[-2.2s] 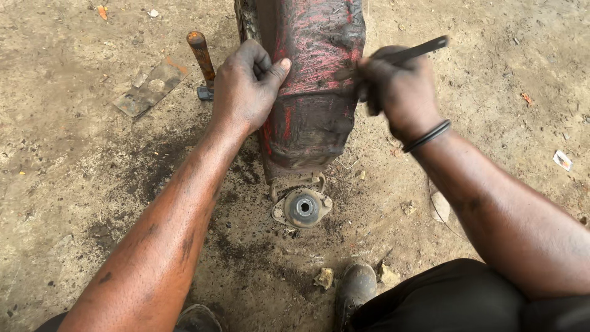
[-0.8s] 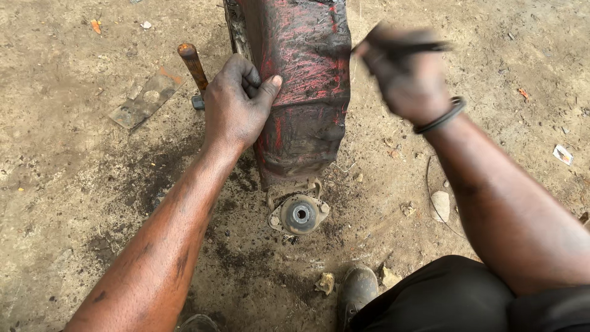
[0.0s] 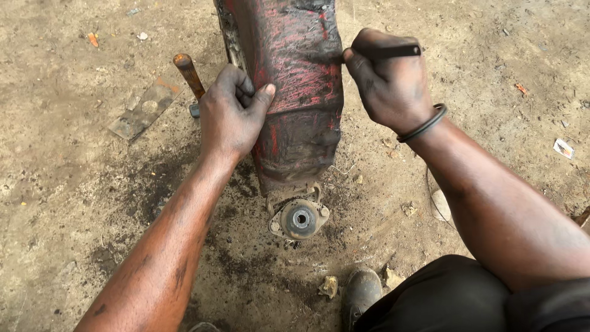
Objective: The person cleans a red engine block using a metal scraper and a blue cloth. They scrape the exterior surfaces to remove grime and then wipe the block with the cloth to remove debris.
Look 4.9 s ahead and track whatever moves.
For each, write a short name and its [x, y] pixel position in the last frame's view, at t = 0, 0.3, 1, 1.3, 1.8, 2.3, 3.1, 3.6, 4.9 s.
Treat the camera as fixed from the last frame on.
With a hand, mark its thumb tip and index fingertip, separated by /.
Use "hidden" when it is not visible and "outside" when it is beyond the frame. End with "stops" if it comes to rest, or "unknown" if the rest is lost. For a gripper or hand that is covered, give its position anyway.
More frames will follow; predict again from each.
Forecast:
red engine block housing: [290, 92] [290, 91] [288, 92] [288, 93] [288, 91] [290, 91] [292, 90] [293, 88] [287, 70]
flat metal scraper blade: [383, 52] [393, 42] [403, 45] [376, 54] [382, 43] [403, 18] [375, 19] [387, 15] [345, 63]
left hand: [270, 87]/[247, 94] [270, 87]/[247, 94] [270, 88]/[248, 93] [270, 88]/[248, 94] [270, 88]/[248, 94] [273, 91]/[251, 96] [276, 93]/[252, 98] [277, 96]/[253, 99] [278, 87]/[277, 82]
right hand: [349, 46]/[359, 58] [346, 48]/[352, 60] [350, 51]/[359, 61] [344, 52]/[349, 63] [344, 37]/[347, 50] [352, 24]/[351, 40] [339, 22]/[354, 29] [347, 26]/[356, 30] [293, 92]/[299, 98]

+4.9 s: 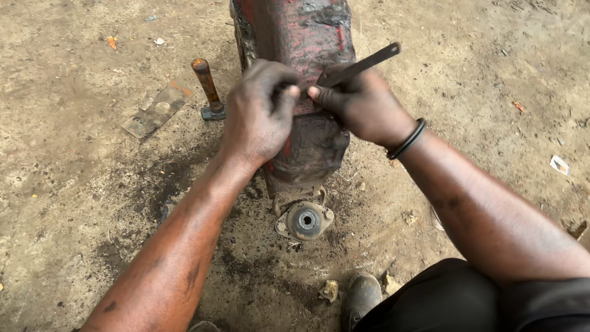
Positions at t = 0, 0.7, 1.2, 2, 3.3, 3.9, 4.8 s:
flat metal scraper blade: [358, 67] [296, 120] hidden hidden hidden hidden hidden
dark blue cloth: hidden hidden outside [172, 102] [243, 57] [261, 79] [270, 104]
left hand: [295, 88]/[294, 84] [281, 108]/[272, 98] outside [196, 106]/[179, 94] [237, 68]/[231, 45] [270, 55]/[255, 30] [272, 90]/[276, 69]
right hand: [309, 93]/[314, 99] [302, 136]/[306, 120] [224, 212]/[228, 207] [180, 142]/[170, 129] [241, 88]/[233, 93] [285, 61]/[273, 37] [305, 37]/[262, 18]

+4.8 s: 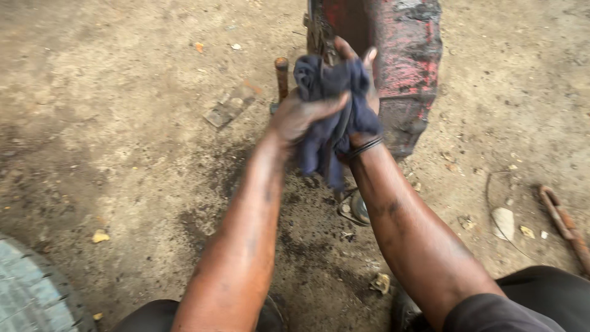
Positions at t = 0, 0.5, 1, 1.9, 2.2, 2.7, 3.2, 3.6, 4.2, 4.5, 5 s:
flat metal scraper blade: hidden hidden [207, 73] [306, 98] [294, 84] [269, 79] [284, 88] [292, 67] [317, 74] [284, 78] hidden
dark blue cloth: [334, 111] [252, 72] [162, 76] [273, 70] [265, 72] [242, 79] [255, 81] [233, 47] [277, 60] [253, 70] [290, 95]
left hand: [342, 97]/[342, 80] [240, 55]/[252, 53] [133, 60]/[161, 52] [267, 69]/[272, 71] [249, 59]/[260, 64] [223, 65]/[233, 75] [250, 57]/[252, 62] [232, 41]/[245, 46] [262, 48]/[273, 48] [246, 51]/[247, 53] [297, 60]/[290, 51]
right hand: [370, 52]/[331, 37] [331, 80]/[267, 70] [237, 154]/[232, 106] [280, 107]/[283, 93] [275, 113]/[282, 94] [270, 128]/[275, 124] [368, 62]/[374, 38] [280, 154]/[296, 65] [286, 99]/[283, 81] [273, 119]/[290, 95] [299, 111]/[297, 98]

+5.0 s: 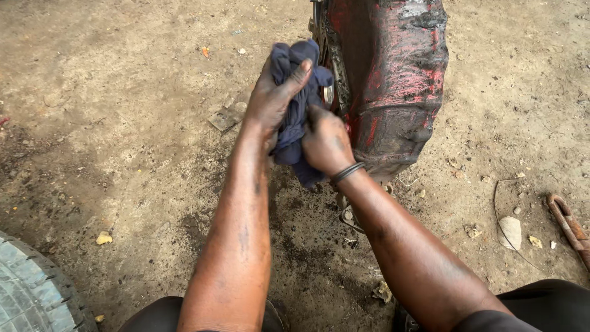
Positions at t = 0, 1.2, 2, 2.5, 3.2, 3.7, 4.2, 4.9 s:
red engine block housing: [387, 81] [377, 49] [382, 36] [375, 50] [377, 53] [372, 62] stops
flat metal scraper blade: hidden [485, 54] [493, 48] [495, 50] [496, 51] [427, 102] [436, 101] [433, 98]
dark blue cloth: [297, 106] [278, 55] [291, 62] [282, 107] [297, 148] [273, 135] [283, 137] [290, 142]
left hand: [305, 73]/[298, 63] outside/[274, 6] [311, 16]/[309, 6] [286, 42]/[283, 54] [301, 99]/[285, 102] [291, 88]/[269, 84] [300, 99]/[288, 96] [300, 100]/[288, 100]
right hand: [305, 122]/[304, 109] [461, 71]/[446, 70] [470, 64]/[456, 84] [514, 36]/[509, 47] [485, 65]/[481, 64] [434, 114]/[431, 113] [437, 110]/[439, 110] [437, 108]/[435, 108]

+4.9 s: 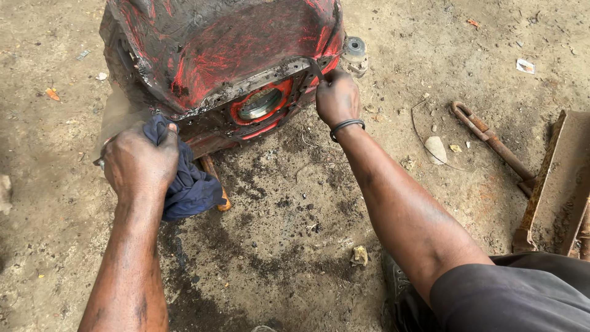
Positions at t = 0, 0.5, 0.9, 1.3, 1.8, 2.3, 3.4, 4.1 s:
red engine block housing: [226, 65] [232, 65] [235, 68] [233, 66] [233, 68] [230, 68] [231, 64] [243, 59]
flat metal scraper blade: [317, 71] [273, 87] [257, 106] [256, 92] [239, 101] hidden hidden hidden
dark blue cloth: [187, 180] [185, 181] [184, 182] [184, 181] [185, 182] [182, 180] [179, 178] [186, 163]
left hand: [174, 128]/[160, 133] [177, 131]/[160, 135] [179, 130]/[162, 136] [179, 131]/[161, 132] [179, 131]/[161, 133] [177, 131]/[159, 132] [167, 127]/[157, 127] [150, 104]/[150, 120]
right hand: [325, 80]/[323, 80] [290, 86]/[289, 83] [269, 103]/[269, 100] [254, 106]/[253, 103] [244, 116]/[254, 104] [308, 80]/[307, 75] [229, 109]/[231, 106] [294, 84]/[296, 86]

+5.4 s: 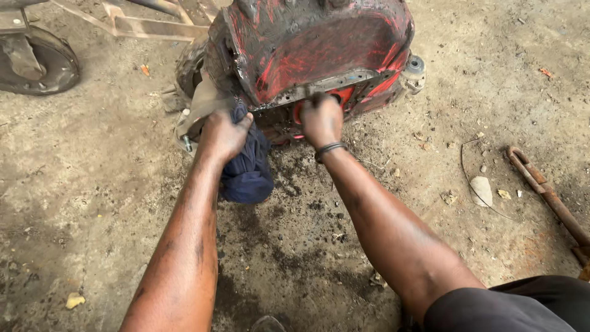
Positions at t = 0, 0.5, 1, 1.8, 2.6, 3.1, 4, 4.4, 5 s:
red engine block housing: [309, 63] [314, 65] [302, 67] [312, 57] [300, 57] [304, 54] [310, 57] [297, 52] [296, 52]
flat metal scraper blade: [309, 94] [308, 68] [306, 31] [332, 17] [307, 26] [309, 23] [314, 17] hidden hidden
dark blue cloth: [247, 166] [242, 165] [243, 162] [260, 165] [273, 179] [267, 180] [261, 176] [266, 187] [233, 163]
left hand: [250, 114]/[232, 123] [254, 120]/[242, 122] [254, 118]/[243, 118] [256, 110]/[240, 118] [266, 131]/[257, 138] [266, 133]/[256, 140] [259, 129]/[250, 136] [271, 137]/[259, 146] [256, 117]/[225, 120]
right hand: [302, 102]/[300, 104] [292, 109]/[294, 108] [316, 40]/[317, 42] [335, 23]/[337, 21] [313, 33]/[311, 35] [320, 36]/[323, 35] [313, 26]/[322, 32] [304, 19]/[314, 22] [300, 61]/[310, 62]

